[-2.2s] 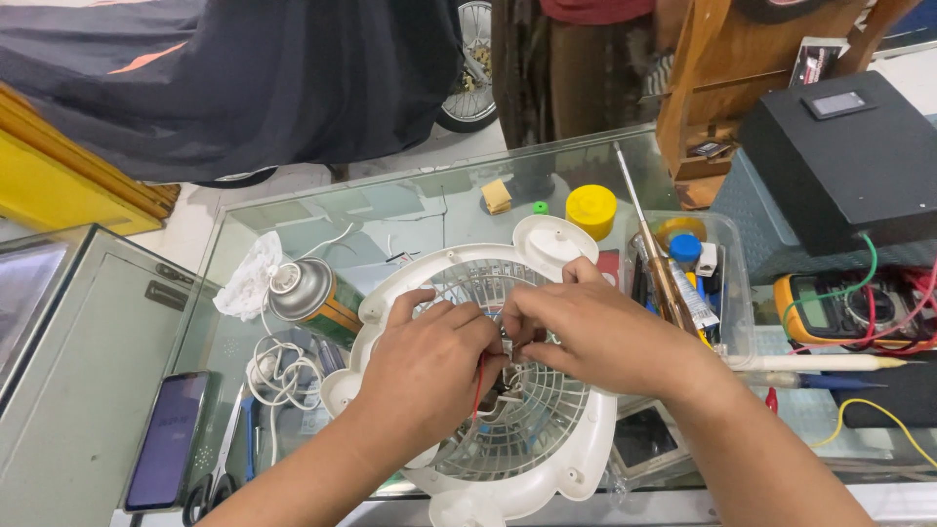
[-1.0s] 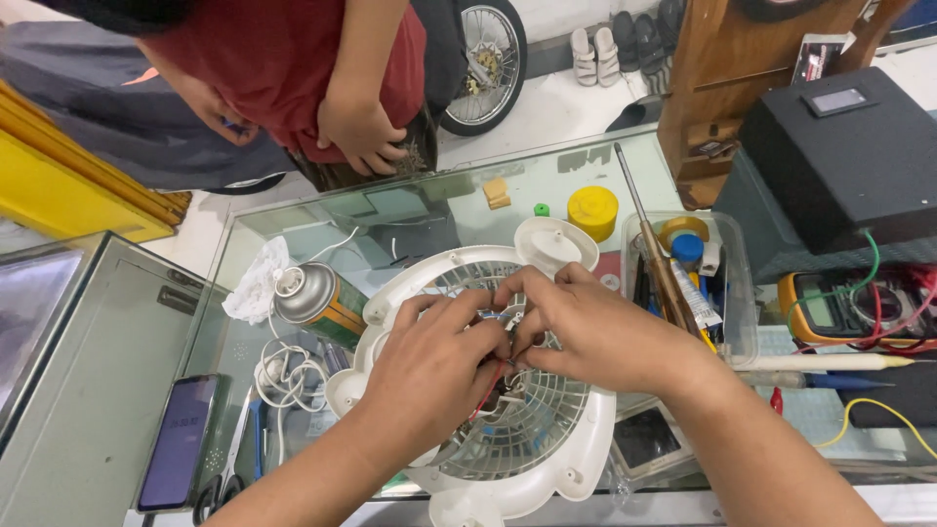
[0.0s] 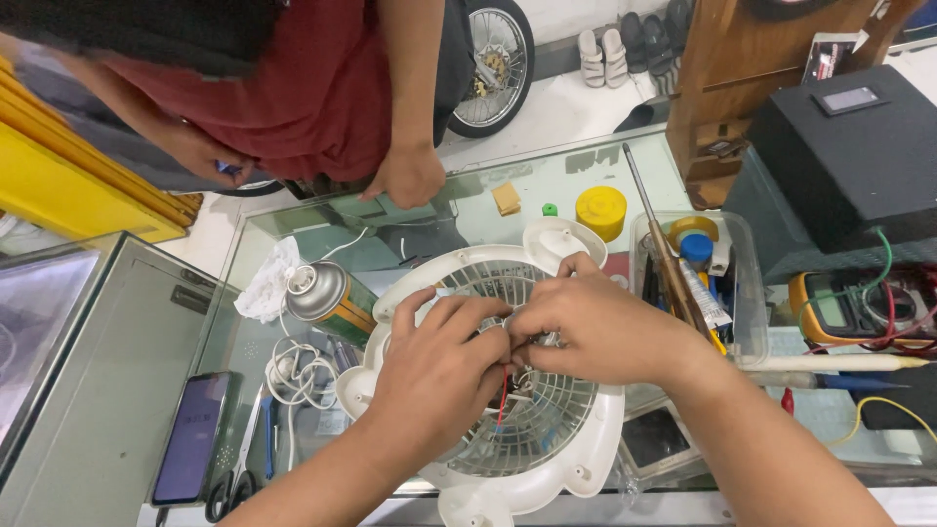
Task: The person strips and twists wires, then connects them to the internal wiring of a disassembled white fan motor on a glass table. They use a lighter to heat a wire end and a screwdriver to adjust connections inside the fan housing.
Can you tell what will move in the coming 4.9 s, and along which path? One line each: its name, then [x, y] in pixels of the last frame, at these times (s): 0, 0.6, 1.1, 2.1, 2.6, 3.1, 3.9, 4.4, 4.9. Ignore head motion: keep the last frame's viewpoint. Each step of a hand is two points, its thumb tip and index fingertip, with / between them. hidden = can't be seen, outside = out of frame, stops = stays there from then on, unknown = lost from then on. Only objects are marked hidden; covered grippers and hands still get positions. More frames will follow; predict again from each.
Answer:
thin red wire: [504, 395] [496, 382] [497, 373] [496, 365] [531, 405] [537, 399] [527, 399] stops
left hand: [503, 358]/[503, 357] [514, 433]/[494, 431] [512, 451]/[510, 423] [506, 450]/[495, 451] [515, 354]/[508, 360] [527, 369]/[508, 367] [496, 349]/[489, 347] [480, 367]/[480, 397] [481, 365]/[488, 358]
right hand: [521, 359]/[533, 368] [514, 351]/[522, 355] [510, 345]/[521, 352] [514, 349]/[522, 358] [527, 339]/[540, 349] [523, 341]/[536, 352] [530, 354]/[540, 351] [522, 371]/[526, 366] [521, 370]/[521, 365]

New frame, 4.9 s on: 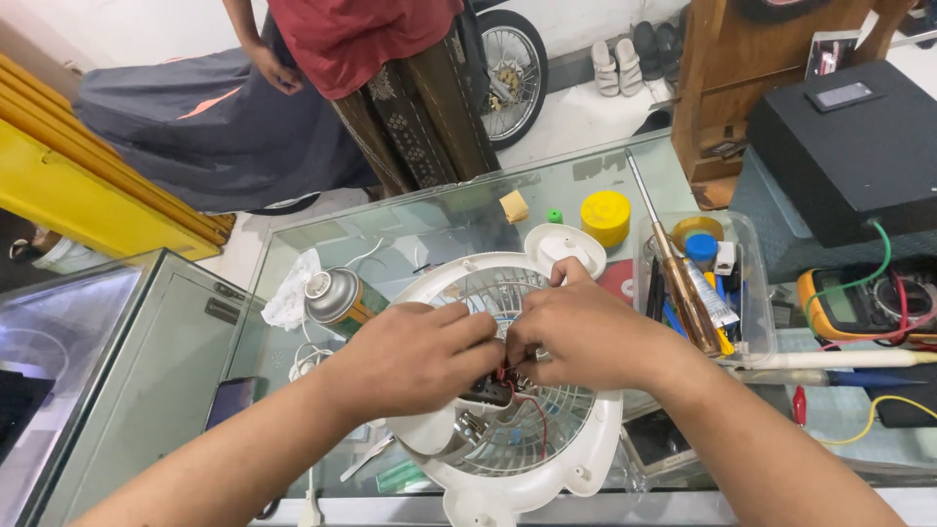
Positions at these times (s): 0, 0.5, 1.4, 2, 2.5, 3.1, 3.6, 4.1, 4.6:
left hand: [484, 363]/[492, 356] [507, 363]/[487, 368] [507, 361]/[498, 374] [487, 358]/[500, 354] [500, 374]/[496, 375] [501, 375]/[485, 406] [492, 368]/[505, 368] [506, 379]/[499, 382] [499, 380]/[495, 393]

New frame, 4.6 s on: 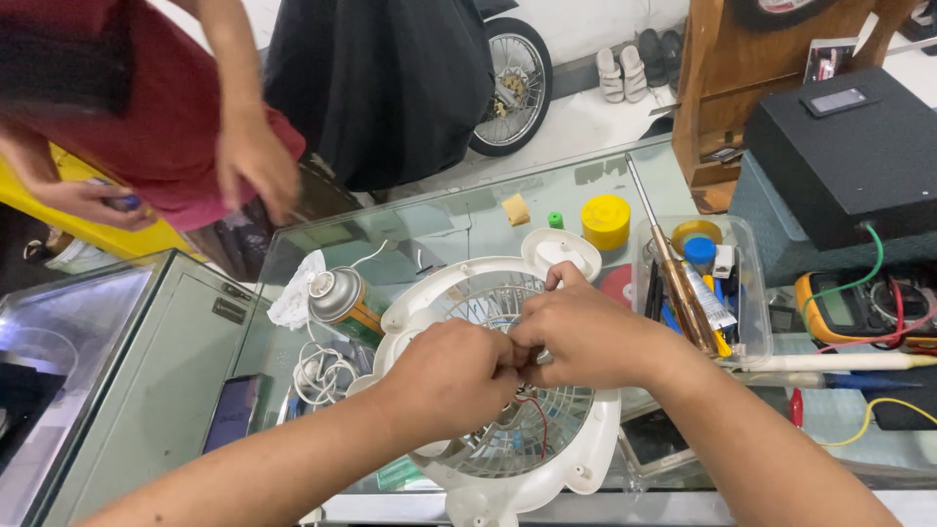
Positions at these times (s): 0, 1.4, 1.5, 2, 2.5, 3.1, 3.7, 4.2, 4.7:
left hand: [499, 376]/[496, 389] [518, 386]/[490, 375] [509, 375]/[496, 374] [502, 372]/[491, 383] [515, 387]/[501, 380] [497, 380]/[485, 400] [494, 369]/[499, 380] [493, 366]/[488, 375] [484, 350]/[480, 349]

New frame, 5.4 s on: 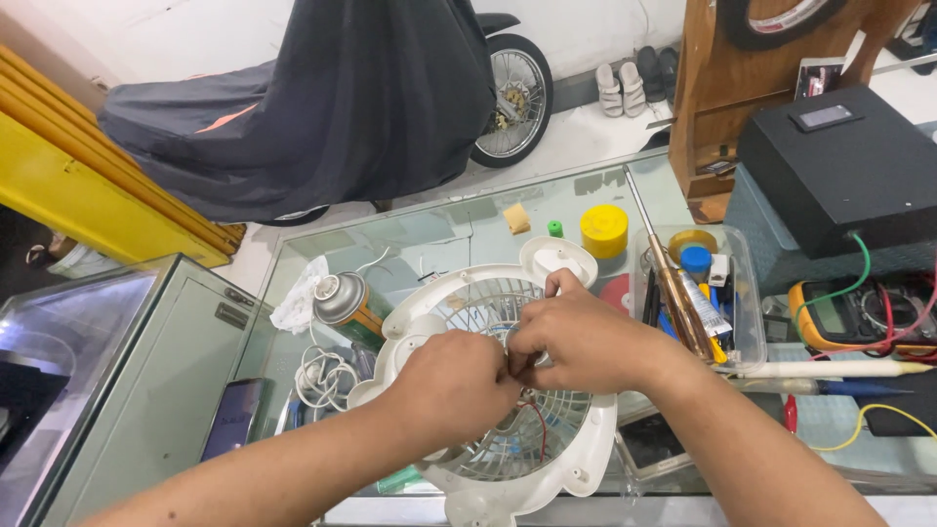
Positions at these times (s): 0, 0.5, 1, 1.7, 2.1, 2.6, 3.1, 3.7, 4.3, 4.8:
left hand: [498, 383]/[485, 397] [489, 372]/[498, 374] [505, 381]/[484, 389] [501, 388]/[504, 386] [506, 372]/[486, 381] [502, 373]/[489, 391] [510, 383]/[495, 386] [499, 370]/[481, 397] [506, 377]/[493, 381] [500, 376]/[495, 379]

